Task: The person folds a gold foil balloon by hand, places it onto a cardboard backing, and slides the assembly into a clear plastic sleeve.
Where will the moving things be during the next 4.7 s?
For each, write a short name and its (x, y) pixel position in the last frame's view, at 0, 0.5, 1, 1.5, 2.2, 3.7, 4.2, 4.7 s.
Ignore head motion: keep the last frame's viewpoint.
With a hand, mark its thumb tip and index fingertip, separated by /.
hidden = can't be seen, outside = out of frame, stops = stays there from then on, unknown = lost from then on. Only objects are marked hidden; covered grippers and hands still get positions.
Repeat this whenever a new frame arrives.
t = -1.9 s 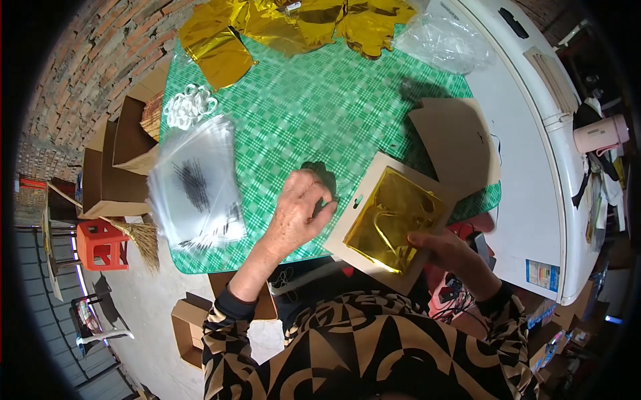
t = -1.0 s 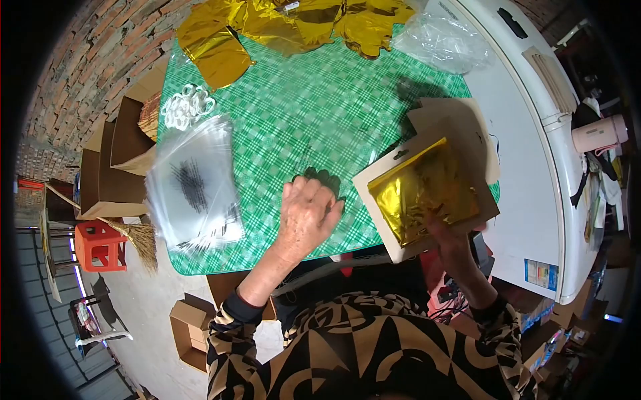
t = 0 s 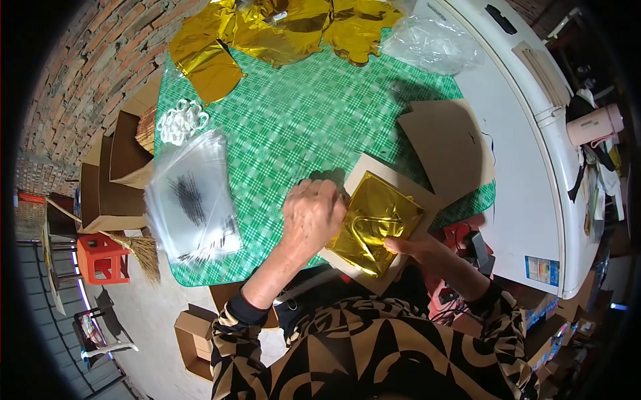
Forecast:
folded gold foil balloon: (375, 224) (376, 222) (376, 223) (368, 225) (358, 217) (363, 181) (357, 178) (324, 243)
cardboard backing card: (379, 223) (378, 222) (377, 223) (371, 226) (365, 215) (360, 181) (351, 183) (323, 243)
left hand: (335, 199)/(331, 197) (336, 196)/(330, 192) (337, 199)/(333, 196) (336, 206)/(330, 201) (325, 204)/(323, 190) (303, 209)/(282, 188) (287, 196)/(308, 192) (272, 257)/(285, 248)
right hand: (389, 240)/(379, 237) (392, 237)/(382, 231) (391, 237)/(382, 231) (380, 240)/(369, 228) (363, 243)/(358, 221) (371, 207)/(374, 184) (365, 208)/(369, 182) (389, 251)/(359, 248)

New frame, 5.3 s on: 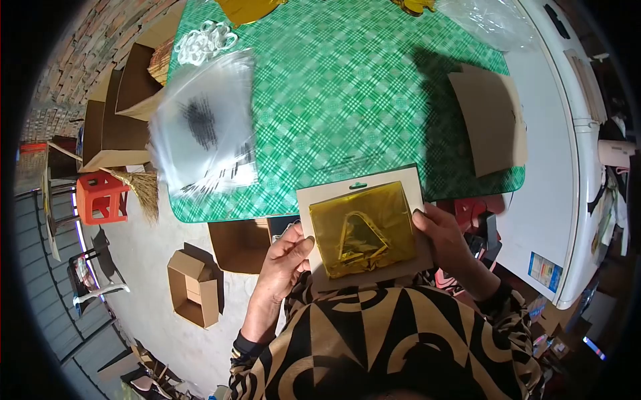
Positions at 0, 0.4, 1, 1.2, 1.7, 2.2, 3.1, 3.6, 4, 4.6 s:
folded gold foil balloon: (363, 229) (363, 233) (357, 214) (357, 205) (353, 180) (346, 174) (340, 165) (338, 186) (338, 187) (342, 181)
cardboard backing card: (365, 228) (363, 233) (358, 215) (357, 204) (351, 179) (344, 174) (342, 177) (340, 194) (339, 199) (343, 187)
clear plastic sleeve: (353, 164) (354, 167) (355, 162) (353, 153) (348, 130) (337, 130) (332, 131) (333, 150) (335, 151) (335, 145)
left hand: (309, 240)/(316, 227) (306, 243)/(309, 241) (300, 231)/(302, 228) (297, 226)/(302, 232) (299, 211)/(303, 190) (302, 209)/(310, 205) (292, 213)/(303, 205) (295, 239)/(300, 219) (288, 241)/(294, 231) (295, 238)/(301, 231)
right hand: (415, 214)/(403, 217) (413, 217)/(403, 222) (410, 220)/(398, 221) (410, 215)/(403, 222) (411, 200)/(401, 196) (418, 186)/(430, 160) (386, 192)/(401, 158) (398, 216)/(384, 209) (395, 219)/(381, 221) (398, 224)/(393, 209)

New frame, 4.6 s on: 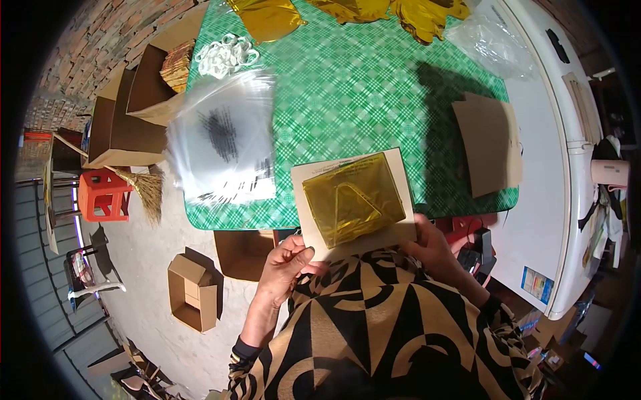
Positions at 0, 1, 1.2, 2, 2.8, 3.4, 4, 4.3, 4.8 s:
folded gold foil balloon: (354, 199) (357, 201) (355, 203) (352, 201) (354, 207) (355, 190) (345, 150) (348, 147) (350, 142)
cardboard backing card: (354, 204) (357, 208) (356, 207) (353, 201) (352, 202) (352, 188) (343, 144) stops
clear plastic sleeve: (349, 166) (352, 168) (355, 169) (354, 167) (351, 182) (352, 173) (343, 143) stops
left hand: (308, 249)/(313, 243) (318, 247)/(319, 228) (312, 245)/(316, 229) (309, 238)/(313, 239) (311, 244)/(315, 249) (310, 236)/(314, 242) (320, 224)/(305, 205) (345, 203)/(346, 176) (349, 196)/(355, 163)
right hand: (402, 239)/(397, 225) (407, 226)/(401, 213) (404, 231)/(395, 228) (398, 237)/(394, 232) (400, 236)/(400, 242) (405, 223)/(400, 236) (378, 235)/(374, 220) (356, 229)/(358, 198) (358, 224)/(360, 198)

